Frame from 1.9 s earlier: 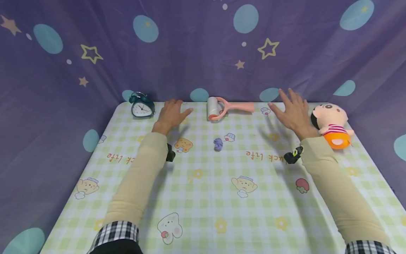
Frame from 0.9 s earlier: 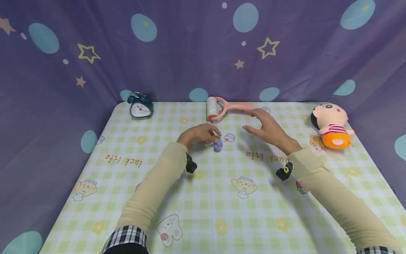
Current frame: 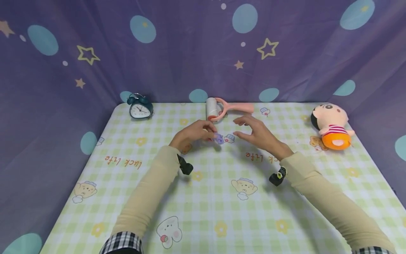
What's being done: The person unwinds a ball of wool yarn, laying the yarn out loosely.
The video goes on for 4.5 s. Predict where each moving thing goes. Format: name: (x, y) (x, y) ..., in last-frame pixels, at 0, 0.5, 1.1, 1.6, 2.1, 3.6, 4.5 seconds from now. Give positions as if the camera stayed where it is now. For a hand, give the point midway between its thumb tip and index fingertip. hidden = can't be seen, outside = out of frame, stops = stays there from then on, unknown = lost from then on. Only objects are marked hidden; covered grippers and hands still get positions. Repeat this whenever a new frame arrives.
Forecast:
small ball of purple yarn: (219, 139) (221, 136) (217, 126) (211, 126) (210, 123) (196, 125) (196, 126)
left hand: (212, 135) (214, 131) (207, 123) (202, 124) (200, 122) (186, 124) (187, 124)
right hand: (229, 128) (219, 134) (225, 135) (240, 127) (244, 129) (290, 122) (292, 129)

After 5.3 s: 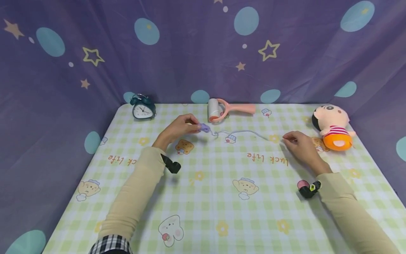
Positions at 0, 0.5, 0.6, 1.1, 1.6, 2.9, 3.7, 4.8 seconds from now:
right hand: (279, 139) (254, 128) (248, 128) (221, 128) (207, 133) (229, 126) (249, 126) (272, 127)

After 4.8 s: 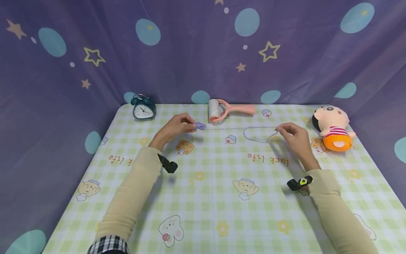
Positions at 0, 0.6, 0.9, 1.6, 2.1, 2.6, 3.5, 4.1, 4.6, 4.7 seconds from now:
right hand: (273, 128) (281, 129) (286, 130) (293, 130) (296, 130) (284, 137) (261, 124) (222, 127) (205, 132) (205, 133)

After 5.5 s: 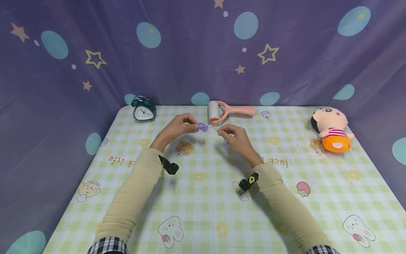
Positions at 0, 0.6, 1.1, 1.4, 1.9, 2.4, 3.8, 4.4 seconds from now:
right hand: (214, 132) (226, 131) (228, 133) (229, 133) (238, 130) (248, 129) (267, 127) (280, 126)

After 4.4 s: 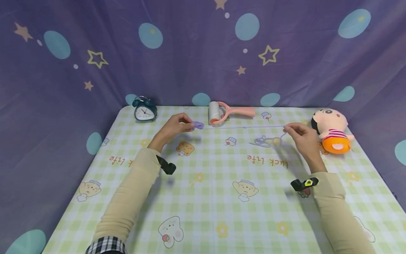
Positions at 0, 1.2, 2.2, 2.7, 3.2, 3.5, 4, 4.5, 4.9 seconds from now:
small ball of purple yarn: (199, 125) (204, 127) (209, 126) (210, 126) (212, 126) (210, 124) (205, 123) stops
left hand: (189, 124) (193, 125) (199, 124) (200, 124) (201, 124) (199, 123) (194, 122) stops
right hand: (281, 127) (278, 138) (223, 131) (214, 131) (222, 126) (222, 127) (230, 125) (238, 128) (251, 126)

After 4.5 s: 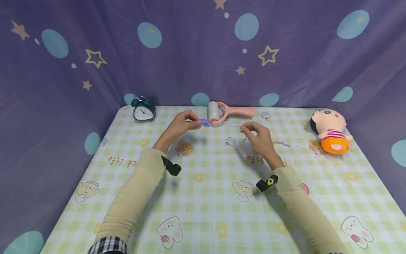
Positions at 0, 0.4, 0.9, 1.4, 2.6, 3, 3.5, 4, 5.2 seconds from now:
right hand: (237, 128) (250, 126) (265, 125) (279, 125) (275, 139) (268, 131) (234, 130) (218, 137) (260, 126)

